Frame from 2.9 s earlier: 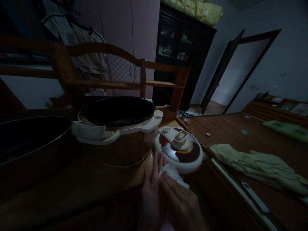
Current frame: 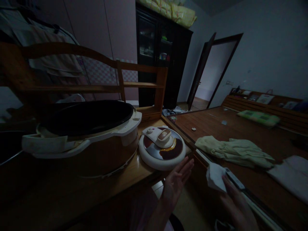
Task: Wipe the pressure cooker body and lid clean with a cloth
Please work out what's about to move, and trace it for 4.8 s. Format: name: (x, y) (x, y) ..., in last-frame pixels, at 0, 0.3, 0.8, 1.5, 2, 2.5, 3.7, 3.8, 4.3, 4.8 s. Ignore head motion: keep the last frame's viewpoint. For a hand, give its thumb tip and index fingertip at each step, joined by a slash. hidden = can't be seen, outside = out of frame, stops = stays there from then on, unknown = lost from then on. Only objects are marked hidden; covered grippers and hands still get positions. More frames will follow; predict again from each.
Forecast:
white wiping cloth: hidden (189, 167) (194, 165) (197, 160) (199, 161) (176, 161) (183, 154) (183, 155) (177, 160) (174, 155)
left hand: (182, 174)/(188, 160) (175, 169)/(177, 163) (191, 170)/(188, 168) (204, 179)/(210, 174) (181, 174)/(182, 168) (140, 156)/(144, 169) (142, 158)/(146, 160) (141, 158)/(146, 160) (143, 158)/(147, 161) (143, 158)/(147, 162)

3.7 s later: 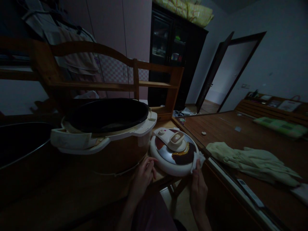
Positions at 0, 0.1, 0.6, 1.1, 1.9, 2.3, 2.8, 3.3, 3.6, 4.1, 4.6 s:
white wiping cloth: (198, 160) (197, 162) (190, 166) (188, 161) (161, 155) (164, 164) (160, 155) (167, 170) (164, 163) (162, 157) (167, 167)
left hand: (154, 160)/(158, 162) (154, 160)/(157, 162) (157, 160)/(159, 164) (156, 160)/(159, 165) (155, 160)/(154, 154) stops
right hand: (196, 171)/(199, 161) (193, 173)/(198, 162) (188, 176)/(194, 164) (186, 168)/(186, 155) (163, 164)/(160, 155) (170, 172)/(163, 164) (164, 161)/(161, 155) (174, 182)/(165, 168) (169, 170)/(163, 161) (165, 172)/(157, 162) (174, 177)/(164, 167)

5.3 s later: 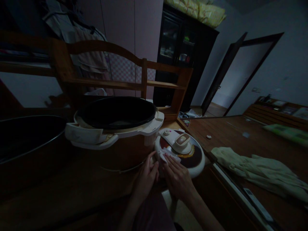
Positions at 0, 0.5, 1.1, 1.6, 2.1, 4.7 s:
white wiping cloth: (166, 157) (178, 172) (169, 155) (164, 154) (170, 155) hidden
left hand: (159, 161)/(157, 153) (158, 160)/(156, 153) (158, 161)/(156, 153) (159, 161)/(156, 153) (158, 161)/(156, 153) (173, 171)/(172, 157)
right hand: (167, 171)/(160, 161) (187, 184)/(179, 174) (171, 162)/(169, 154) (162, 166)/(158, 157) (172, 163)/(168, 159) unknown

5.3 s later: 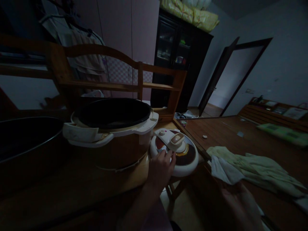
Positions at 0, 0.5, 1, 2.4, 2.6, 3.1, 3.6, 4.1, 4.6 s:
white wiping cloth: (225, 171) (242, 174) (242, 176) (221, 169) (220, 162) (207, 150) (195, 153) (201, 151) (210, 152)
left hand: (174, 155)/(173, 154) (183, 132)/(178, 134) (185, 140)/(179, 136) (160, 158)/(174, 146) (153, 164)/(165, 156) (155, 171)/(158, 163) (162, 149)/(172, 138) (178, 165)/(188, 156) (193, 167)/(201, 159)
right hand: (233, 176)/(230, 167) (250, 180)/(245, 169) (250, 182)/(246, 171) (228, 173)/(224, 165) (227, 167)/(223, 161) (212, 154)/(212, 146) (194, 164)/(198, 153) (205, 157)/(207, 151) (207, 159)/(217, 153)

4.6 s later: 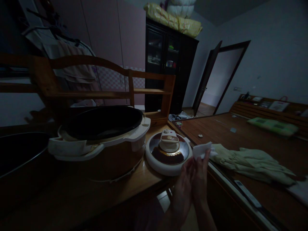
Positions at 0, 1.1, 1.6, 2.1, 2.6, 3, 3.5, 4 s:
white wiping cloth: (203, 151) (239, 169) (235, 169) (208, 155) (186, 144) (184, 142) (189, 156) (188, 147)
left hand: (187, 168)/(194, 159) (227, 177)/(230, 171) (209, 178)/(217, 174) (153, 163)/(156, 167) stops
right hand: (200, 158)/(210, 152) (227, 172)/(242, 171) (251, 175)/(241, 164) unknown

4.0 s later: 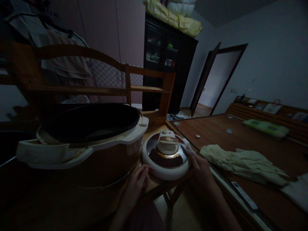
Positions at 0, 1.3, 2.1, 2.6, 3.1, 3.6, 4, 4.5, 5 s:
white wiping cloth: (187, 148) (182, 144) (183, 143) (187, 150) (187, 164) (152, 171) (155, 180) (165, 185) (213, 172)
left hand: (149, 167)/(153, 170) (150, 167)/(153, 171) (150, 167)/(153, 171) (149, 167)/(152, 169) (147, 166)/(146, 157) stops
right hand: (191, 156)/(185, 148) (183, 151)/(178, 145) (182, 149)/(176, 143) (188, 160)/(184, 150) (184, 180)/(186, 166) (156, 191)/(150, 176) (160, 196)/(149, 182) (173, 197)/(161, 185) (216, 184)/(210, 169)

